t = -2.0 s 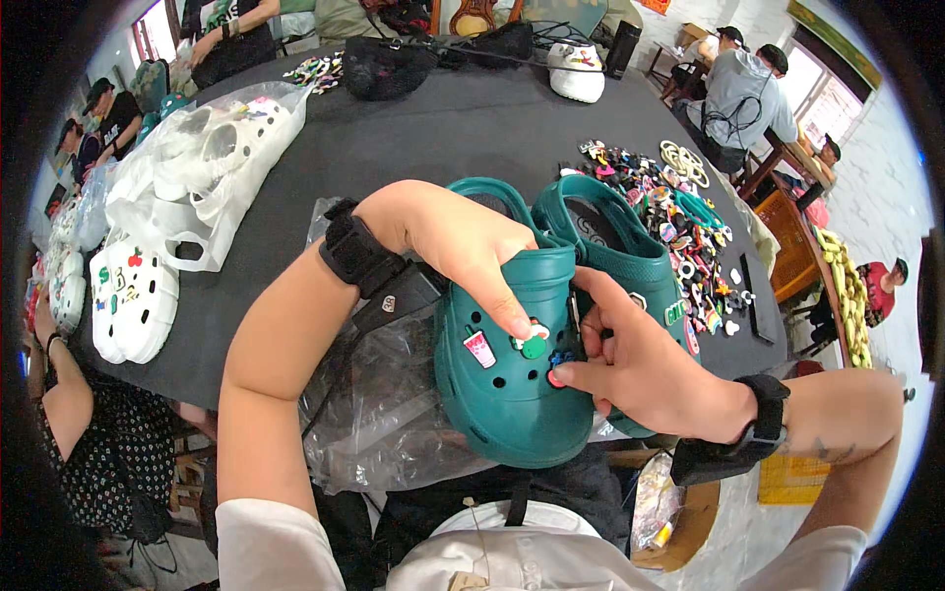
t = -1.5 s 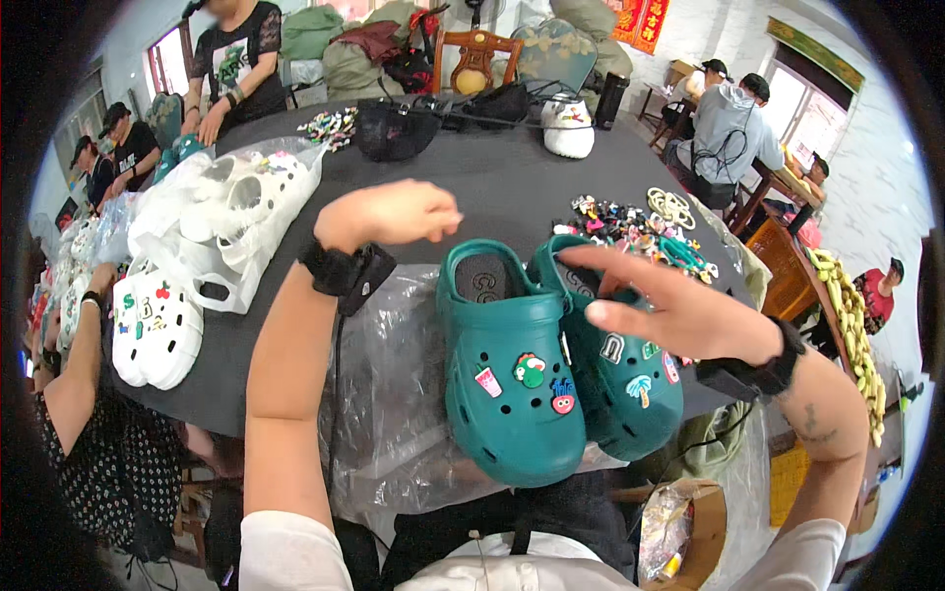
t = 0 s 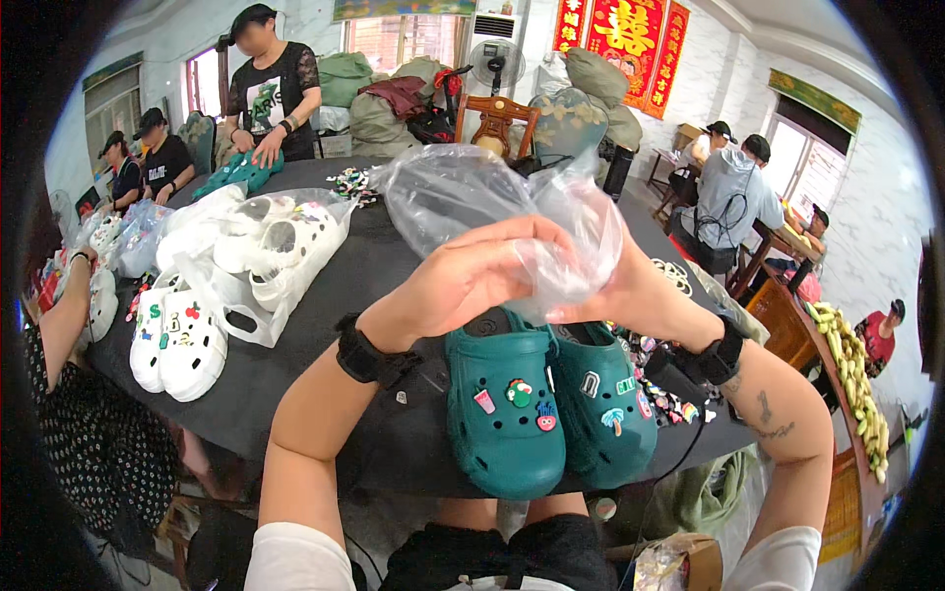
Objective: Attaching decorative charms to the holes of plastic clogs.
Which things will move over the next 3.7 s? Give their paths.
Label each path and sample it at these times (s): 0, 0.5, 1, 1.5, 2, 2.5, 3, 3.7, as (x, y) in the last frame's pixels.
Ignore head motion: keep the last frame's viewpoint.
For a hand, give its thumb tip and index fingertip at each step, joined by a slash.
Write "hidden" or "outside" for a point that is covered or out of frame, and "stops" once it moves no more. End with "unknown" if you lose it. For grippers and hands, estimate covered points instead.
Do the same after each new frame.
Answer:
teal clog with cup and heart charms: (502, 399) (502, 399) (502, 399) (503, 405) (499, 409) (499, 399) (504, 405) (471, 409)
teal clog with palm tree charm: (602, 399) (602, 399) (602, 399) (602, 399) (602, 399) (602, 399) (602, 399) (566, 381)
clear plastic bag: (509, 222) (553, 213) (521, 280) (496, 307) (504, 316) (487, 331) hidden hidden
left hand: (523, 238)/(565, 248) (498, 235)/(464, 163) (504, 283)/(507, 270) (475, 345)/(466, 304) (485, 407)/(466, 351) (465, 379)/(477, 321) (521, 412)/(513, 371) (543, 400)/(549, 337)
right hand: (551, 314)/(575, 192) (599, 238)/(588, 221) (538, 289)/(553, 254) (520, 405)/(514, 351) (520, 409)/(510, 318) (521, 413)/(520, 374) (650, 493)/(646, 396) (567, 487)/(607, 376)

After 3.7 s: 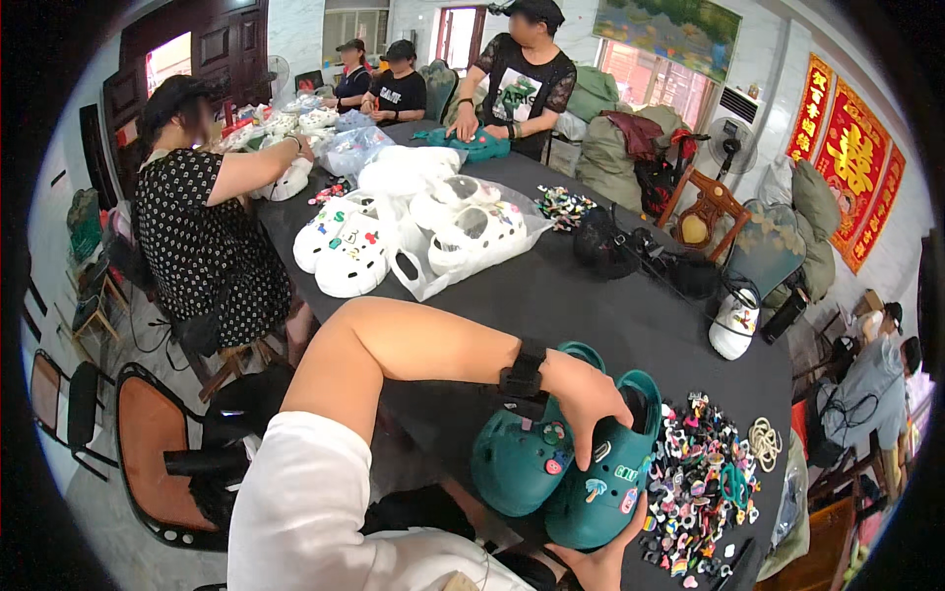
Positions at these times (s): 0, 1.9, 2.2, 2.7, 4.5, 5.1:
teal clog with cup and heart charms: (529, 440) (430, 233) stops
teal clog with palm tree charm: (607, 470) (462, 264) stops
frosted plastic bag with handle: (465, 232) (482, 207) (452, 184) (434, 151) (579, 441) (556, 417)
white clog with multicolored charms: (481, 233) (500, 221) (458, 197) (464, 138) (611, 446) (569, 445)
white clog with pink charms: (450, 201) (458, 194) (445, 160) (412, 110) (593, 383) (599, 370)
left hand: (579, 471)/(623, 430) (440, 187)/(430, 183) (416, 147)/(415, 146) (349, 112)/(359, 104) (460, 489)/(465, 486) (535, 398)/(565, 364)
right hand: (546, 546)/(644, 490) (568, 526)/(587, 506) (565, 526)/(586, 506) (567, 525)/(585, 505) (557, 526)/(582, 500) (652, 497)/(680, 472)

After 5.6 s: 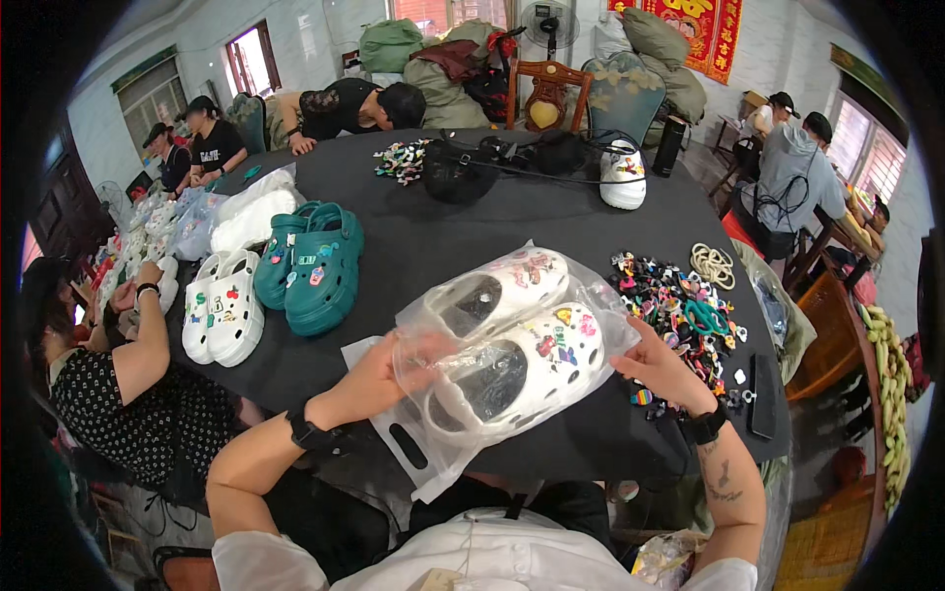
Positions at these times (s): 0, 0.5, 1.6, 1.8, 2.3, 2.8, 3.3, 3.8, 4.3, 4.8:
frosted plastic bag with handle: (492, 355) (486, 359) (496, 373) (495, 373) (496, 373) (493, 373) (500, 372) (465, 378) (510, 333) (510, 346)
white clog with multicolored charms: (520, 369) (520, 372) (511, 401) (511, 401) (510, 399) (511, 400) (517, 399) (443, 424) (304, 406) (313, 393)
white clog with pink charms: (492, 297) (491, 296) (509, 317) (509, 317) (511, 317) (510, 316) (517, 315) (482, 326) (312, 300) (317, 241)
left hand: (433, 374)/(445, 337) (415, 392)/(411, 410) (364, 349)/(391, 361) (359, 351)/(379, 360) (368, 369)/(403, 376) (342, 351)/(364, 328) (485, 371)/(493, 329) (383, 379)/(416, 358) (244, 374)/(257, 347) (243, 351)/(248, 326)
right hand: (614, 361)/(629, 321) (616, 377)/(623, 352) (630, 441)/(631, 415) (630, 441)/(630, 415) (631, 445)/(633, 417) (633, 438)/(636, 413) (615, 386)/(629, 335) (595, 385)/(596, 384) (683, 297)/(685, 302) (631, 352)/(624, 353)

